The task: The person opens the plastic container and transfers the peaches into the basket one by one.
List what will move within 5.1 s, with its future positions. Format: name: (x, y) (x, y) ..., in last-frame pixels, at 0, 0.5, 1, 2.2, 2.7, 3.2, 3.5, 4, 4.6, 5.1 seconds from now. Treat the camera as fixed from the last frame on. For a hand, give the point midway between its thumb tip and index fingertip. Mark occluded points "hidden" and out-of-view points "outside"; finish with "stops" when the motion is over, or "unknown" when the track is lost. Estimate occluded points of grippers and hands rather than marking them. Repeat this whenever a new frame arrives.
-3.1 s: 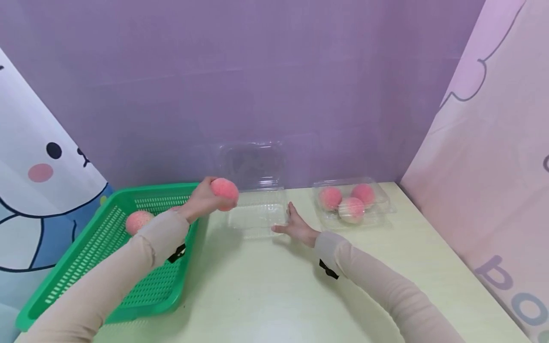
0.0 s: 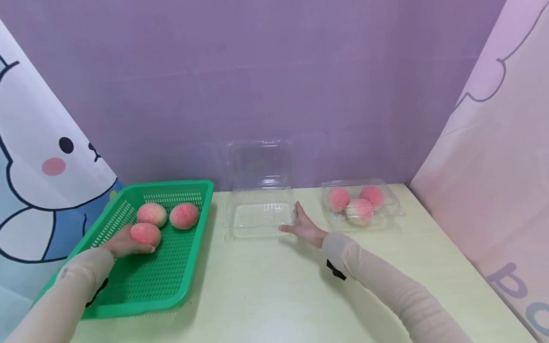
left hand: (149, 239) (145, 246) (139, 243) (133, 232) (161, 216) (211, 215) (248, 229) (320, 224) (338, 207) (332, 208)

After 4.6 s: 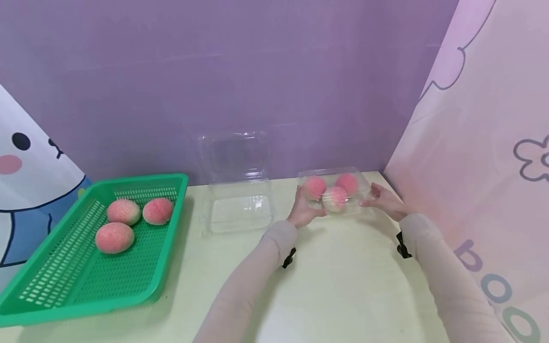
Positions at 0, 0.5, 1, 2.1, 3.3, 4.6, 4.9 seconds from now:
clear plastic clamshell container: (334, 191) (330, 192) (322, 197) stops
pink peach: (315, 189) (312, 190) (303, 194) stops
pink and cream peach: (335, 199) (331, 201) (323, 206) stops
left hand: (315, 196) (309, 198) (301, 204) (303, 204) (307, 199) (331, 202) (331, 201)
right hand: (364, 193) (358, 197) (350, 201) stops

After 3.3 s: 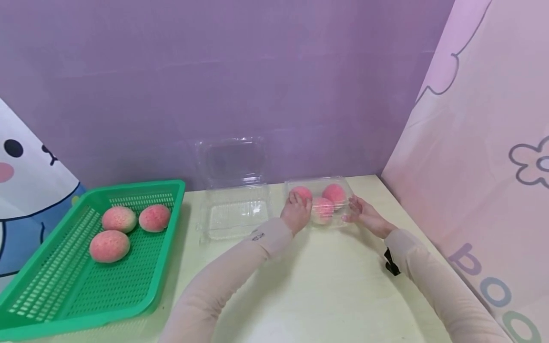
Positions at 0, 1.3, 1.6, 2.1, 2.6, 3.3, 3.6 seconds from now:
left hand: (306, 203) (329, 206) (330, 205) (326, 200) (325, 200) (300, 182) unknown

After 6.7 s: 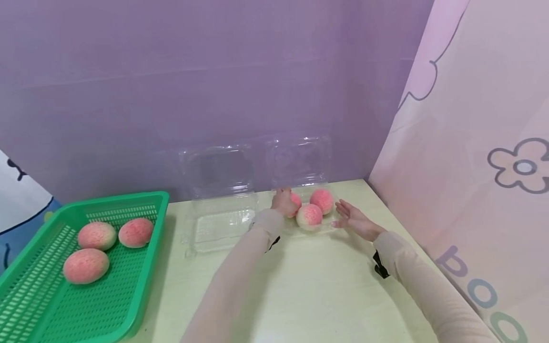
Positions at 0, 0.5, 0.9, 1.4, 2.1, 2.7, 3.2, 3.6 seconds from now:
pink peach: (292, 204) (293, 204) (293, 203) (294, 203) (293, 192) (288, 197) (274, 200) hidden
left hand: (293, 197) (292, 200) (292, 202) (292, 203) (293, 194) (289, 199) (274, 202) unknown

